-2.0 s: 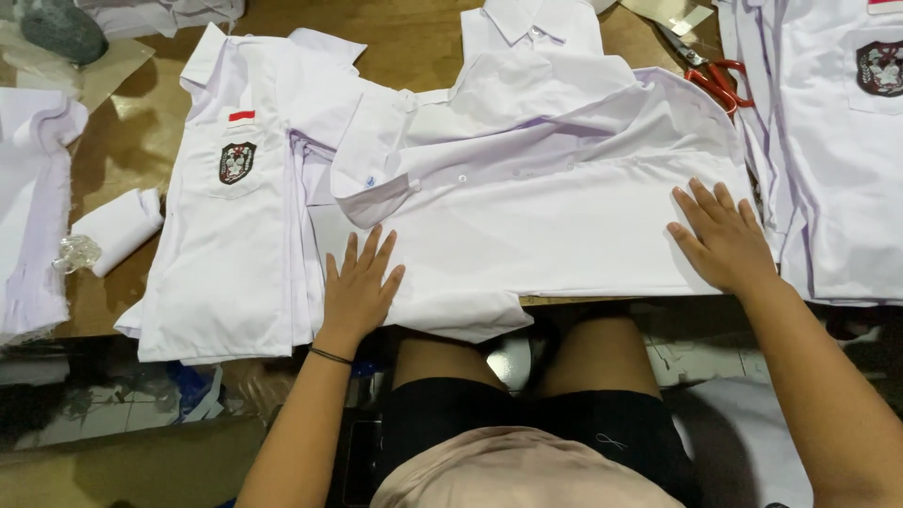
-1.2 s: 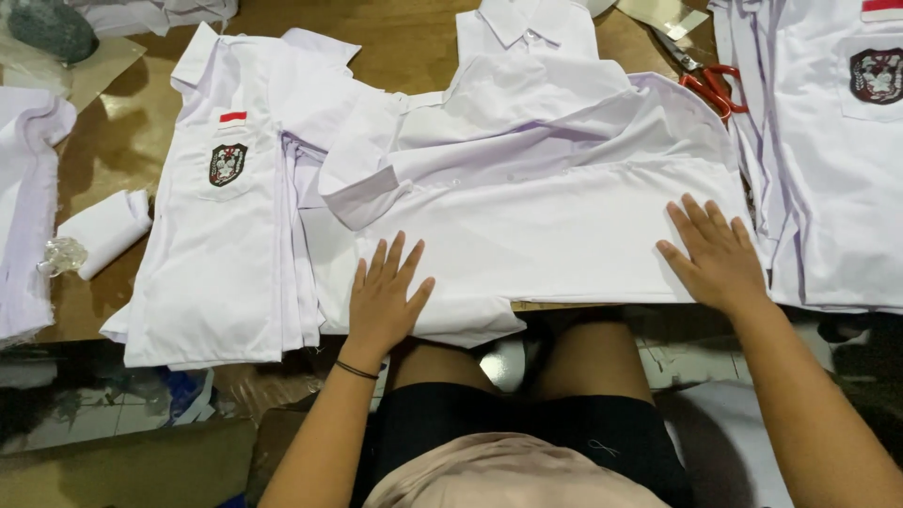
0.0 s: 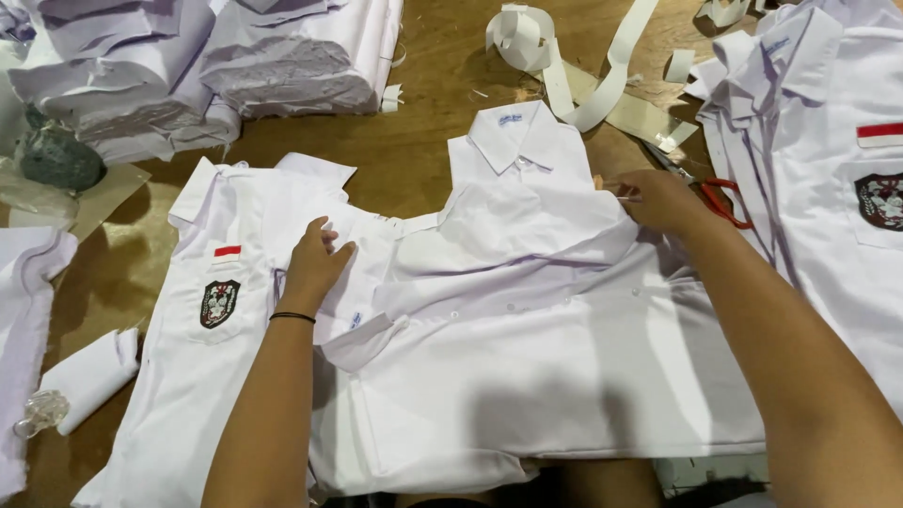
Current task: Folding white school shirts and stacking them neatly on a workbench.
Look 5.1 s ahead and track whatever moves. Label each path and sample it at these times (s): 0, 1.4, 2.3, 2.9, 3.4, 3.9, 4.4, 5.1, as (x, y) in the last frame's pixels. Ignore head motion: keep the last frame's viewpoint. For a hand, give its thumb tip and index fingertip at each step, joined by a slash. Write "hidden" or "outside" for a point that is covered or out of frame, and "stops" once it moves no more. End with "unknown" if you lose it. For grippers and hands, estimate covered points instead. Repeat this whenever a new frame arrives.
white school shirt with crest and flag patch: (529, 327) (544, 347) (548, 359) (540, 365) (549, 411) (551, 447) (547, 413) (559, 398)
left hand: (351, 244)/(323, 221) (338, 307)/(354, 302) (284, 328)/(287, 296) (373, 461)/(349, 437) outside/(359, 502) (345, 435)/(335, 419) (428, 301)/(419, 287) (444, 273)/(442, 283)
right hand: (616, 206)/(610, 187) (706, 240)/(704, 263) (770, 302)/(783, 293) (779, 423)/(804, 419) (803, 489)/(814, 506) (800, 400)/(798, 399) (756, 333)/(758, 334) (767, 290)/(768, 289)

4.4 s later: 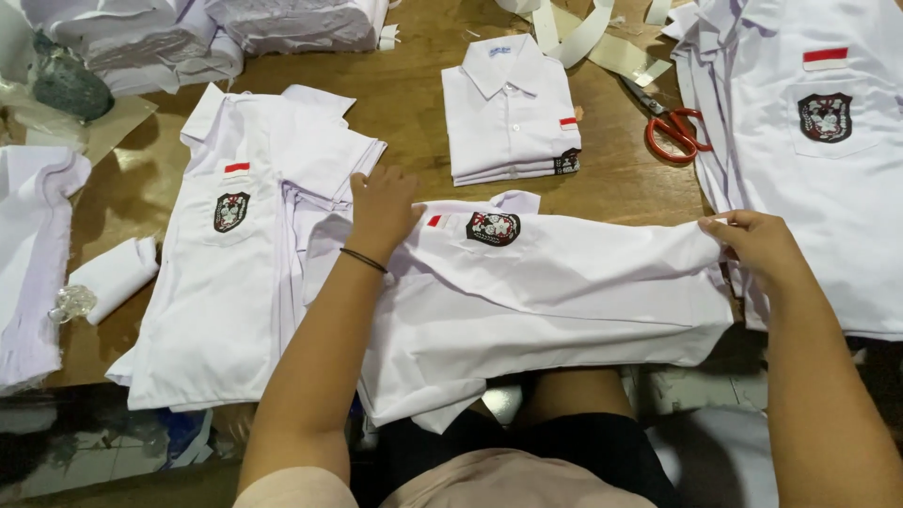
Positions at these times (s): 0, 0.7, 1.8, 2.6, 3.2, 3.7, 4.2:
white school shirt with crest and flag patch: (522, 296) (531, 282) (525, 274) (527, 269) (509, 266) (488, 267) (487, 265)
left hand: (420, 207)/(412, 194) (434, 180)/(432, 192) (412, 183)/(412, 188) (392, 245)/(395, 232) (347, 247)/(348, 232) (327, 256)/(336, 234) (300, 274)/(327, 250)
right hand: (702, 224)/(704, 227) (711, 185)/(713, 185) (687, 166)/(685, 163) (610, 221)/(621, 200) (434, 253)/(432, 241) (416, 195)/(403, 200) (408, 188)/(405, 189)

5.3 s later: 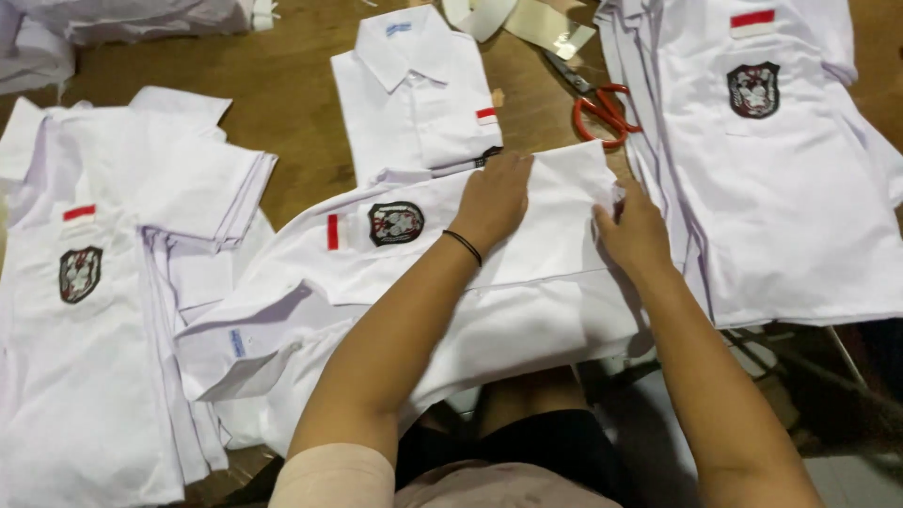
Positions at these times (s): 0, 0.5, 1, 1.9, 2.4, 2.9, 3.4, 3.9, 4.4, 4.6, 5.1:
white school shirt with crest and flag patch: (430, 282) (436, 289) (437, 293) (437, 302) (430, 299) (421, 302) (396, 313) (388, 317) (399, 307) (411, 301) (432, 300)
left hand: (521, 188)/(527, 161) (556, 147)/(538, 158) (562, 144)/(555, 157) (582, 157)/(584, 149) (359, 194)/(365, 180) (262, 284)/(258, 266) (234, 300)/(250, 287) (245, 353)/(264, 321) (244, 316)/(256, 291) (235, 320)/(259, 287) (251, 291)/(263, 274)
right hand: (596, 209)/(617, 183) (616, 215)/(622, 223) (617, 218)/(622, 221) (630, 223)/(626, 222) (469, 228)/(460, 220) (380, 205)/(364, 196) (339, 176)/(378, 197) (369, 183)/(356, 170) (369, 188)/(358, 174) (449, 224)/(446, 209) (571, 282)/(560, 266)

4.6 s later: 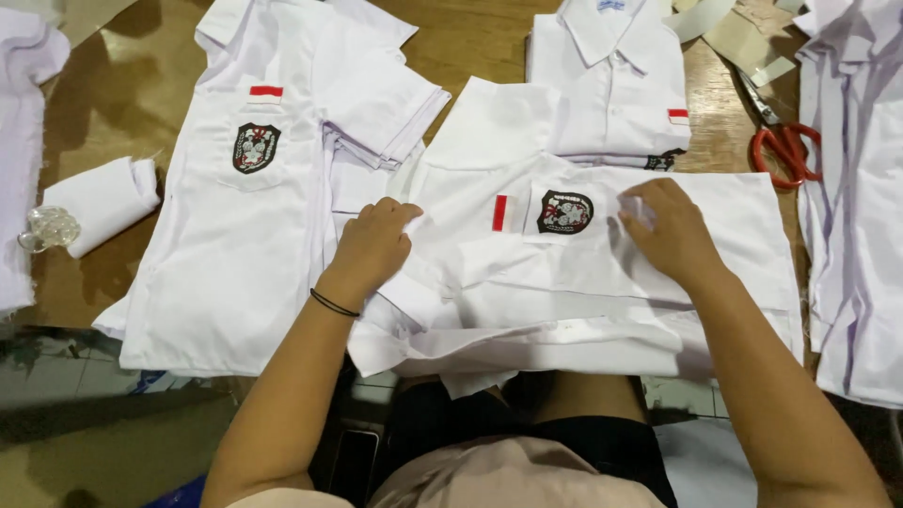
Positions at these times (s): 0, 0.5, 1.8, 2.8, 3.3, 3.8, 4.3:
white school shirt with crest and flag patch: (564, 275) (576, 281) (581, 287) (578, 285) stops
left hand: (394, 237)/(418, 214) (415, 214)/(427, 202) (531, 196)/(511, 166) (443, 143)/(424, 148) (435, 150)/(429, 140) (537, 214)/(522, 185) (538, 217)/(525, 186)
right hand: (626, 214)/(624, 199) (714, 309)/(708, 290) (681, 222)/(689, 194) (787, 177)/(786, 182) (779, 189)/(794, 180) (599, 228)/(608, 197) (730, 222)/(749, 196)

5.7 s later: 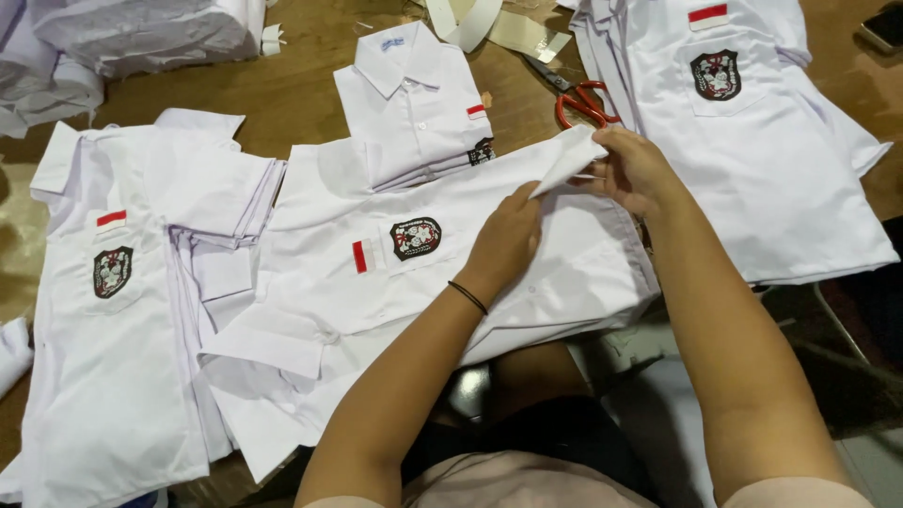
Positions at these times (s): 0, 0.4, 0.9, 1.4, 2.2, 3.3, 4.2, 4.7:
left hand: (535, 219)/(540, 208) (519, 172)/(537, 160) (548, 280)/(545, 275) (474, 233)/(461, 203) (479, 231)/(479, 199) (424, 246)/(411, 216) stops
right hand: (592, 136)/(594, 141) (554, 205)/(551, 189) (560, 193)/(558, 177) (576, 188)/(571, 172) (469, 224)/(467, 200) (514, 218)/(527, 190) (577, 146)/(586, 146) (589, 145)/(586, 140)

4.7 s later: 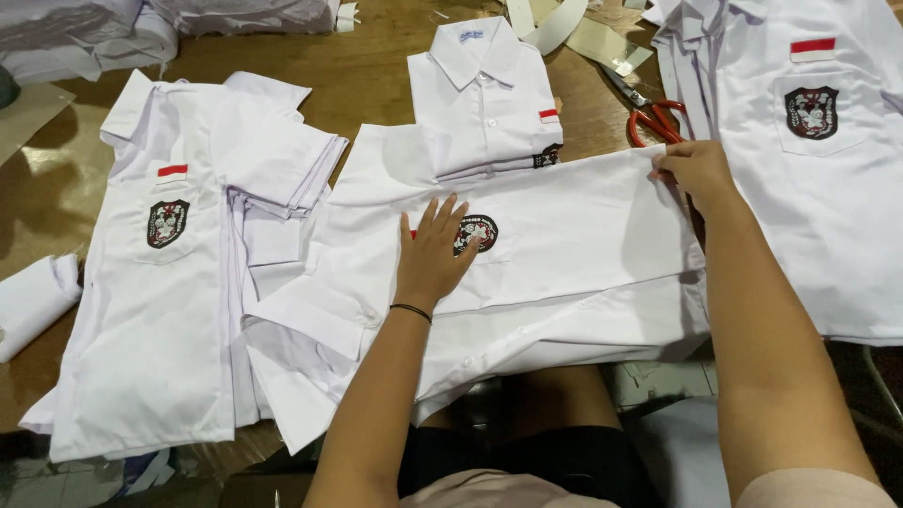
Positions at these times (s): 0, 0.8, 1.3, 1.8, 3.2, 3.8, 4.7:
left hand: (479, 238)/(467, 208) (481, 237)/(468, 207) (478, 238)/(467, 207) (480, 238)/(467, 208) (479, 239)/(466, 210) (480, 239)/(467, 208) (390, 239)/(371, 215)
right hand: (657, 163)/(654, 157) (572, 205)/(583, 181) (595, 215)/(608, 192) (595, 211)/(609, 189) (611, 192)/(636, 173) (538, 213)/(554, 185) (611, 203)/(629, 178)

